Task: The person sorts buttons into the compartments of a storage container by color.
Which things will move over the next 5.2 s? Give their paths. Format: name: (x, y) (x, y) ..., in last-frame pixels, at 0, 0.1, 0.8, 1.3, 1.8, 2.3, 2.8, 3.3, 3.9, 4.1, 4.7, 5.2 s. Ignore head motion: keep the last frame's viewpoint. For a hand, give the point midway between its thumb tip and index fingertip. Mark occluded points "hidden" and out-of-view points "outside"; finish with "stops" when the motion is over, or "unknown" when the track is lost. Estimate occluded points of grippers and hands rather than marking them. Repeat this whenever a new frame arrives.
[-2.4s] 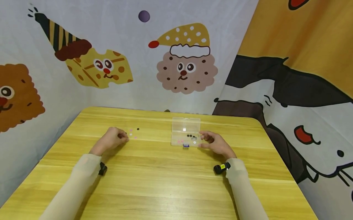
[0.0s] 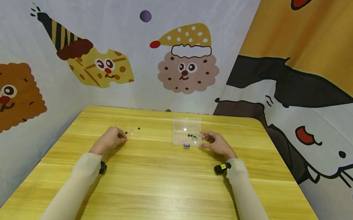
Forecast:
small pink button: (127, 140) (127, 140) (128, 139) (133, 137) (138, 136) (147, 134) (158, 133) (167, 134) (176, 136) (178, 137) hidden hidden
left hand: (127, 140) (127, 140) (128, 140) (132, 138) (138, 136) (147, 134) (158, 134) (167, 134) (177, 137) (178, 137) (174, 134) (165, 132)

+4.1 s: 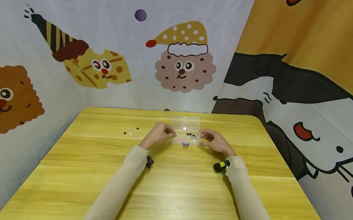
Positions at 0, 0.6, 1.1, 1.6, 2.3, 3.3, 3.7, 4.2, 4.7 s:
left hand: (176, 137) (173, 134) (163, 131) (153, 130) (141, 131) (135, 137) stops

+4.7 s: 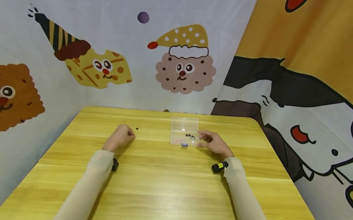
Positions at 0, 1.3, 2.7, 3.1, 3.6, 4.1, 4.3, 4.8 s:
small pink button: (135, 137) (144, 136) (167, 135) (173, 135) (175, 135) hidden hidden hidden
left hand: (135, 138) (144, 136) (167, 136) (173, 136) (176, 135) (172, 132) (169, 131) (162, 128)

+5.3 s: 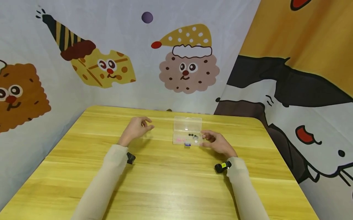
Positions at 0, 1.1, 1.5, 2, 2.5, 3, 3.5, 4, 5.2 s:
small black button: (128, 132) (128, 132) (128, 132) (128, 132) (128, 132) (128, 132) (129, 132) (132, 131) (148, 129)
left hand: (154, 125) (133, 125) (131, 128) (129, 130) (128, 132) (128, 133) (128, 133) (132, 131) (148, 129)

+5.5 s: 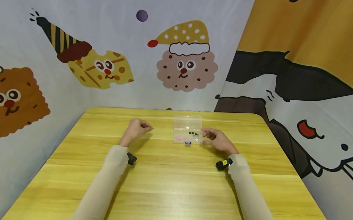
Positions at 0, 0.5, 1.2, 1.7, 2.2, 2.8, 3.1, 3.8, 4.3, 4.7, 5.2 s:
small black button: (153, 128) (161, 128) (173, 128) (178, 126) (178, 134) stops
left hand: (153, 129) (161, 129) (173, 128) (178, 127) (178, 126) (169, 124) (164, 123) (147, 124) (139, 126) (136, 130) (134, 133)

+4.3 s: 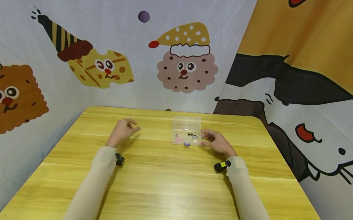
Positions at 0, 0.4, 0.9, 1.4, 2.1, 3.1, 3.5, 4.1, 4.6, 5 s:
small white button: hidden hidden (133, 133) (132, 133) (132, 133) (135, 133) (139, 131) (147, 131) (152, 130) (157, 130)
left hand: (138, 127) (135, 130) (133, 133) (133, 133) (133, 134) (135, 133) (140, 132) (147, 130) (152, 130) (158, 130)

